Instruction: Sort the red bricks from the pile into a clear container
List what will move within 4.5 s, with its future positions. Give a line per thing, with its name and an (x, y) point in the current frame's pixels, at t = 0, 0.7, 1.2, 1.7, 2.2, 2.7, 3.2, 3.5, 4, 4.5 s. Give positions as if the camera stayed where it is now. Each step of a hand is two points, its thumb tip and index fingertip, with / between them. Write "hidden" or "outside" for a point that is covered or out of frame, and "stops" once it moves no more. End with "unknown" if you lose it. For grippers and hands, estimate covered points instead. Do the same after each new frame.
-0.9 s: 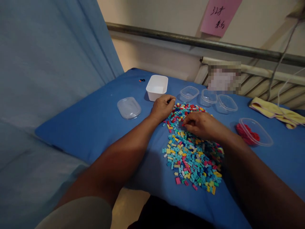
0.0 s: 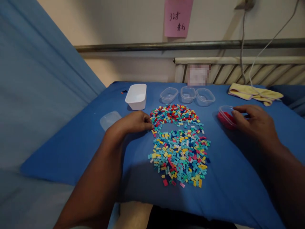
clear container holding red bricks: (231, 117) (219, 115) (220, 116) (224, 113) stops
small red brick: hidden hidden hidden (163, 112) (172, 118) (183, 124) (187, 127) (193, 129) (194, 129) (208, 115)
left hand: (152, 128)/(150, 129) (156, 126)/(158, 125) (155, 118)/(155, 119) (164, 114)/(164, 113) (193, 128)/(189, 127) (185, 124)/(184, 123) (188, 128)/(187, 126) (194, 131)/(191, 129) (198, 131)/(194, 129) (179, 111)/(177, 107)
right hand: (233, 113)/(231, 111) (222, 114)/(220, 110) (233, 109)/(227, 109) (231, 111)/(228, 107) (190, 131)/(188, 128) (199, 137)/(195, 137) (198, 136)/(194, 137) (194, 131)/(193, 128) (194, 130)/(194, 128) (208, 117)/(210, 114)

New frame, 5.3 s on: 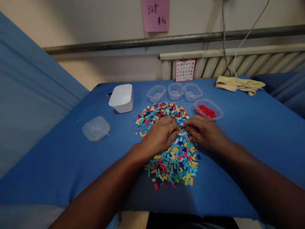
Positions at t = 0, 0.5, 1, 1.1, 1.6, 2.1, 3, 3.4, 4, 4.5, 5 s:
small red brick: hidden (179, 123) (186, 126) (197, 112) hidden hidden hidden hidden hidden hidden hidden
left hand: (179, 132)/(179, 133) (178, 129)/(177, 128) (170, 126)/(172, 125) (155, 118)/(157, 116) (146, 121)/(147, 121) (147, 124)/(151, 125) (157, 123)/(156, 128) (156, 124)/(157, 129) (154, 125)/(155, 131) (177, 129)/(176, 125) (184, 129)/(180, 126)
right hand: (188, 128)/(182, 126) (183, 130)/(178, 126) (188, 127)/(187, 126) (199, 118)/(198, 115) (211, 110)/(209, 106) (193, 127)/(188, 126) (188, 133)/(182, 133) (186, 135)/(181, 135) (185, 138)/(179, 138) (182, 134)/(177, 130) (183, 130)/(179, 129)

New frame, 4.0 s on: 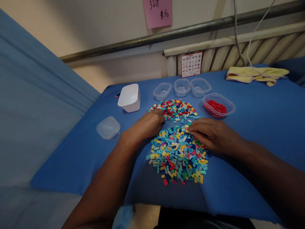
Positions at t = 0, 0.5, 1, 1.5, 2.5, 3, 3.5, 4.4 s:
small red brick: hidden (183, 123) (187, 125) (187, 125) (210, 103) hidden hidden hidden
left hand: (161, 122)/(162, 128) (184, 125)/(183, 121) (191, 125)/(187, 122) (191, 127)/(186, 123) (157, 113)/(160, 112) (173, 124)/(175, 120) (180, 133)/(182, 129) (160, 112)/(162, 111)
right hand: (192, 134)/(186, 134) (189, 131)/(183, 126) (190, 126)/(186, 126) (190, 127)/(185, 124) (212, 108)/(207, 107) (190, 119)/(180, 115) (189, 116)/(184, 114) (183, 115)/(179, 114)

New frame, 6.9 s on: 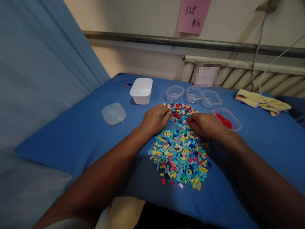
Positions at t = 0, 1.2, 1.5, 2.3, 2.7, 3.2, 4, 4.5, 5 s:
small red brick: (188, 122) (186, 121) (186, 121) hidden hidden hidden (221, 119) hidden hidden
left hand: (170, 113)/(172, 113) (171, 113)/(172, 113) (171, 113)/(172, 114) (170, 112)/(171, 113) (168, 114)/(171, 112) (156, 106)/(159, 104) (157, 115)/(165, 113) (162, 119)/(173, 117) (161, 118)/(172, 118)
right hand: (192, 124)/(190, 123) (189, 121)/(187, 121) (188, 122)/(186, 122) (193, 124)/(191, 125) (193, 124)/(191, 124) (192, 122)/(191, 123) (223, 127)/(215, 123) (198, 137)/(192, 133) (196, 135)/(191, 131)

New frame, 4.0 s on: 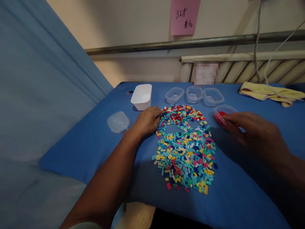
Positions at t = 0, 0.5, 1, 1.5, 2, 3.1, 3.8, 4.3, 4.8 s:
left hand: (159, 119)/(166, 116) (163, 123)/(175, 119) (163, 122)/(173, 121) (158, 121)/(162, 121) (157, 118)/(161, 118) (152, 116)/(155, 117) (151, 120)/(153, 122) (150, 119)/(151, 122) (205, 115)/(207, 117)
right hand: (226, 126)/(218, 122) (202, 138)/(195, 134) (199, 136)/(193, 133) (200, 136)/(194, 134) (200, 136)/(195, 134) (201, 137)/(195, 135) (200, 137)/(194, 136) (199, 136)/(194, 135) (196, 136)/(193, 134)

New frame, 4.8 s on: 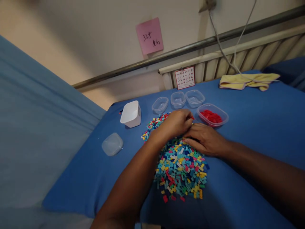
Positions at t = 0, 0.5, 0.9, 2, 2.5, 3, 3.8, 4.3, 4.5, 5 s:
small red brick: hidden hidden hidden (163, 128) (173, 136) (186, 145) hidden hidden hidden hidden
left hand: (190, 120)/(192, 121) (163, 119)/(166, 119) (162, 131)/(165, 132) (168, 131)/(166, 135) (189, 147)/(179, 153) (192, 153)/(190, 153) (163, 131)/(170, 125) (163, 134)/(172, 129) (165, 136)/(176, 135) (163, 131)/(166, 129)
right hand: (185, 142)/(184, 141) (187, 143)/(184, 143) (187, 143)/(183, 143) (187, 143)/(181, 139) (189, 146)/(181, 143) (189, 149)/(185, 149) (200, 134)/(193, 130) (191, 145)/(183, 140) (190, 144)/(183, 141) (190, 145)/(184, 142)

